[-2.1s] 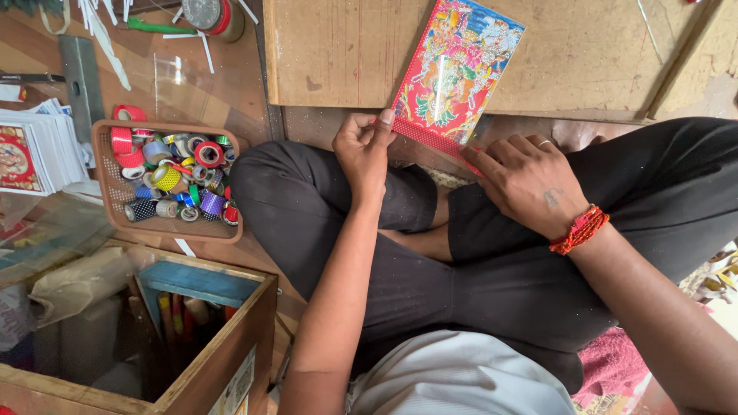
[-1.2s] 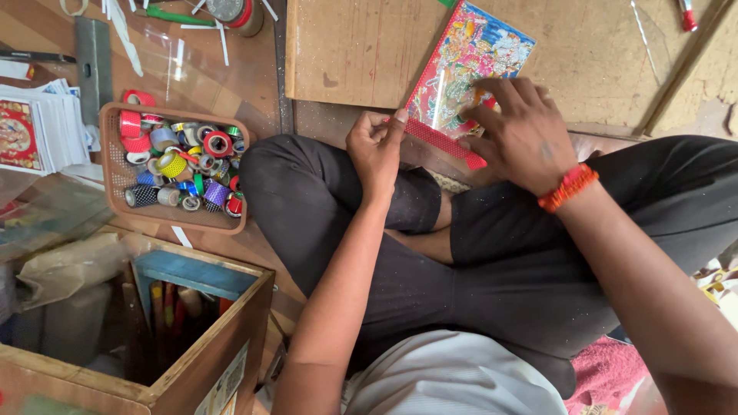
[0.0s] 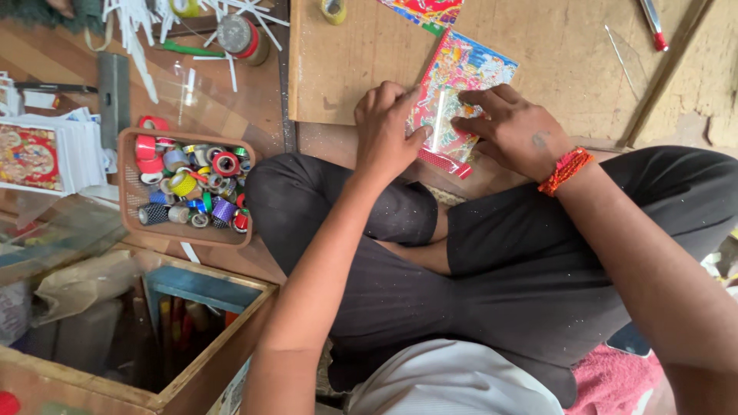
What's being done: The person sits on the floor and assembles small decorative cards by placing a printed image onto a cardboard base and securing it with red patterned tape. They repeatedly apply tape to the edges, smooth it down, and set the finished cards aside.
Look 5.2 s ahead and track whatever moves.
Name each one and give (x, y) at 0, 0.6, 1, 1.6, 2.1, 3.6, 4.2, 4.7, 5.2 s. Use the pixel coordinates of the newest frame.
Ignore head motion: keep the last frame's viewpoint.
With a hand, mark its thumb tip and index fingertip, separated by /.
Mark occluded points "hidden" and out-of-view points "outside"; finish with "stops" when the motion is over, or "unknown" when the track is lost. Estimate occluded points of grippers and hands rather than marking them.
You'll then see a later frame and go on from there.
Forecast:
colorful deity picture card: (461, 95) (456, 92) (456, 86) (449, 99) (431, 141) (441, 216) (456, 221) (462, 222) (460, 227)
red polka-dot tape roll: (462, 171) (462, 171) (462, 171) (462, 171) (414, 192) (377, 172) (388, 176) (394, 181) (395, 192)
clear glass shard: (626, 60) (626, 60) (626, 60) (626, 60) (626, 60) hidden (613, 48) (537, 165) (536, 187)
left hand: (428, 133)/(419, 88) (409, 143)/(420, 90) (385, 127)/(417, 94) (412, 147)/(382, 128) (420, 161)/(408, 140) (407, 179)/(383, 143) (427, 194)/(393, 145) (442, 205)/(396, 149) (442, 219)/(397, 162)
right hand: (480, 149)/(455, 125) (451, 160)/(442, 121) (419, 156)/(439, 118) (440, 133)/(428, 99) (442, 137)/(425, 109) (444, 229)/(460, 224) (612, 90)/(626, 62) (551, 145)/(564, 129) (500, 213)/(519, 200)

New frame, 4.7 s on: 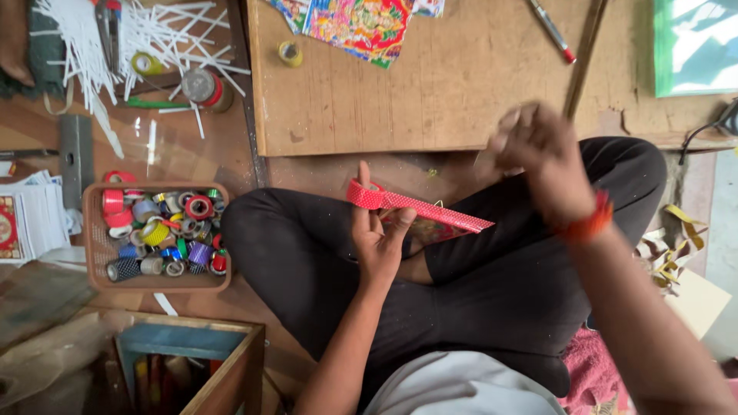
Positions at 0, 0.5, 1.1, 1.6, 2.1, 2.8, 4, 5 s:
red polka-dot tape roll: (364, 195) (368, 205) (370, 209) (370, 209) (367, 198) (355, 194) (365, 198) (359, 199)
clear glass shard: (489, 164) (490, 178) (454, 225) hidden hidden hidden hidden hidden
left hand: (412, 210)/(363, 166) (414, 223)/(365, 178) (415, 229)/(367, 181) (415, 229)/(370, 183) (413, 215)/(366, 173) (398, 210)/(349, 168) (375, 214)/(359, 168) (388, 222)/(350, 167)
right hand: (497, 144)/(505, 130) (464, 209)/(479, 196) (457, 210)/(479, 201) (453, 184)/(474, 179) (455, 239)/(463, 216) (439, 231)/(459, 220) (462, 233)/(471, 213) (486, 250)/(479, 236)

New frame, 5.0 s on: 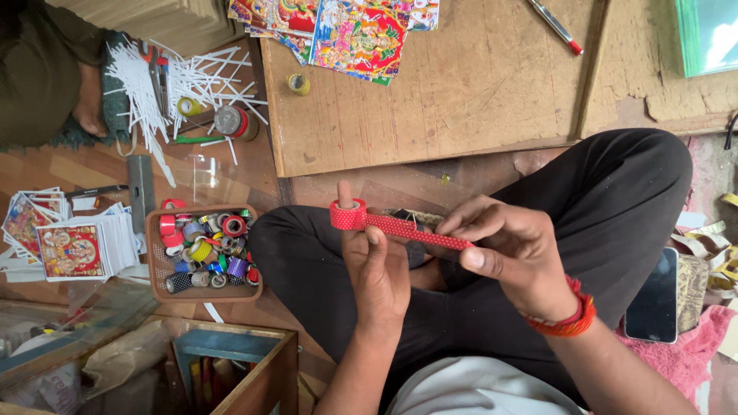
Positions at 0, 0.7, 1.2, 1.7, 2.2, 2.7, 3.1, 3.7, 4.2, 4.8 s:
colorful deity picture card: (415, 236) (435, 229) (480, 232) (485, 230) (486, 221) (462, 233) (424, 249) (401, 243) (392, 251) (395, 266)
red polka-dot tape roll: (347, 214) (394, 213) (443, 213) (434, 208) (428, 204) (408, 225) (381, 240) (352, 231) (356, 256) (365, 293)
left hand: (374, 234)/(346, 184) (452, 235)/(397, 183) (486, 239)/(445, 180) (476, 231)/(430, 177) (473, 223)/(424, 176) (447, 226)/(407, 192) (420, 249)/(385, 212) (398, 251)/(349, 202) (414, 272)/(362, 219) (420, 290)/(380, 267)
right hand: (465, 258)/(460, 244) (468, 242)/(462, 223) (508, 247)/(485, 220) (500, 244)/(496, 219) (512, 231)/(515, 219) (480, 248)/(492, 233) (445, 265)/(448, 237) (430, 253)/(443, 243) (452, 271)/(458, 233) (457, 285)/(490, 260)

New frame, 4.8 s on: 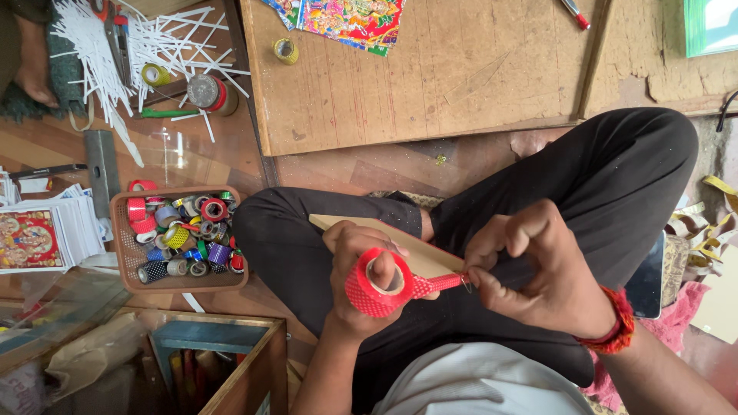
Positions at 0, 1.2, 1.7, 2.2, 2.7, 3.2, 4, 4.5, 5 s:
colorful deity picture card: (409, 251) (427, 217) (410, 197) (410, 198) (417, 202) (418, 202) (414, 206) (440, 209) (400, 211)
red polka-dot tape roll: (379, 281) (421, 179) (312, 144) (309, 164) (323, 165) (328, 160) (326, 161) (322, 175) (325, 176)
left hand: (435, 276)/(400, 254) (450, 212)/(433, 149) (324, 152)/(316, 132) (352, 166)/(306, 140) (363, 167)/(321, 141) (365, 164)/(323, 136) (374, 170)/(320, 136) (365, 174)/(317, 148) (355, 172)/(317, 149)
right hand: (474, 270)/(514, 243) (439, 236)/(442, 208) (447, 206)/(449, 185) (448, 205)/(456, 191) (457, 209)/(474, 197) (476, 196)/(466, 174) (397, 172)/(415, 177) (389, 210)/(368, 174) (428, 223)/(415, 185)

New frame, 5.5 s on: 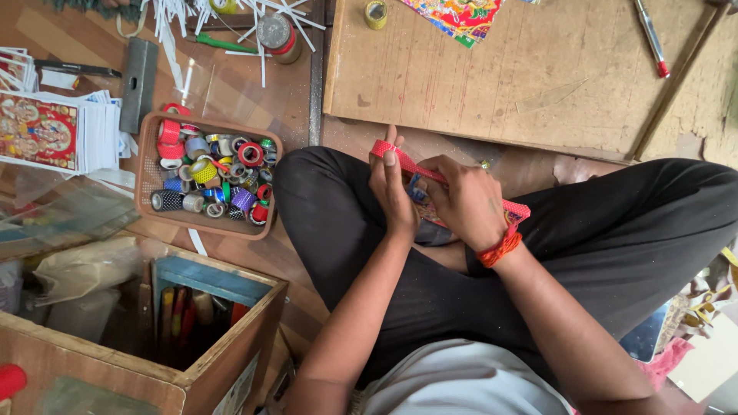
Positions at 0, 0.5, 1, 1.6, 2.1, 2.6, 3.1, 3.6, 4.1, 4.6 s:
colorful deity picture card: (444, 207) (452, 205) (475, 222) (503, 203) (492, 189) (489, 192) (484, 192) (491, 194) (490, 199) (473, 197)
red polka-dot tape roll: (384, 150) (389, 151) (391, 171) (499, 163) (440, 104) (429, 117) (429, 121) (428, 123) (421, 128) (415, 136)
left hand: (387, 154)/(390, 128) (440, 169)/(392, 124) (439, 183)/(386, 141) (532, 205)/(510, 144) (478, 130)/(445, 78) (474, 140)/(438, 92) (473, 140)/(431, 92) (463, 135)/(428, 92) (472, 145)/(427, 98) (459, 143)/(417, 107)
right hand: (425, 183)/(426, 166) (471, 203)/(463, 182) (513, 243)/(528, 230) (502, 217)/(502, 205) (515, 202)/(514, 182) (514, 201)/(513, 185) (539, 176)/(537, 163) (487, 161)/(491, 133) (497, 163)/(499, 170) (487, 186)/(484, 148)

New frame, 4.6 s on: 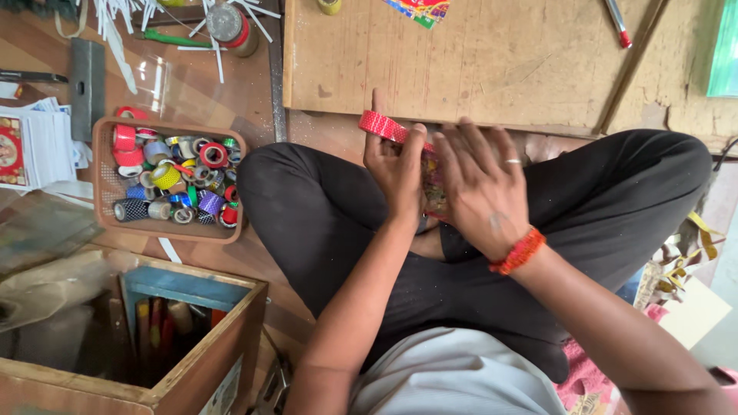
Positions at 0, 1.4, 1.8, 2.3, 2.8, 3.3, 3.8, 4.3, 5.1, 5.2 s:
colorful deity picture card: (438, 182) (446, 203) (438, 199) (446, 191) (432, 194) (449, 197) (446, 199) (455, 189) outside outside
red polka-dot tape roll: (376, 123) (360, 154) (355, 155) (366, 145) (375, 148) (372, 151) (381, 151) (387, 145) (315, 68) (316, 64)
left hand: (421, 128)/(376, 93) (430, 183)/(351, 125) (429, 178)/(346, 123) (432, 164)/(360, 115) (411, 178)/(374, 118) (418, 173)/(376, 123) (408, 182)/(404, 132) (429, 172)/(404, 121) (355, 80)/(325, 85) (357, 79)/(324, 87)
right hand: (450, 171)/(444, 131) (422, 185)/(402, 175) (466, 132)/(455, 130) (452, 155)/(443, 128) (448, 197)/(414, 160) (483, 206)/(490, 188) (484, 207)/(486, 185) (461, 195)/(470, 131) outside outside

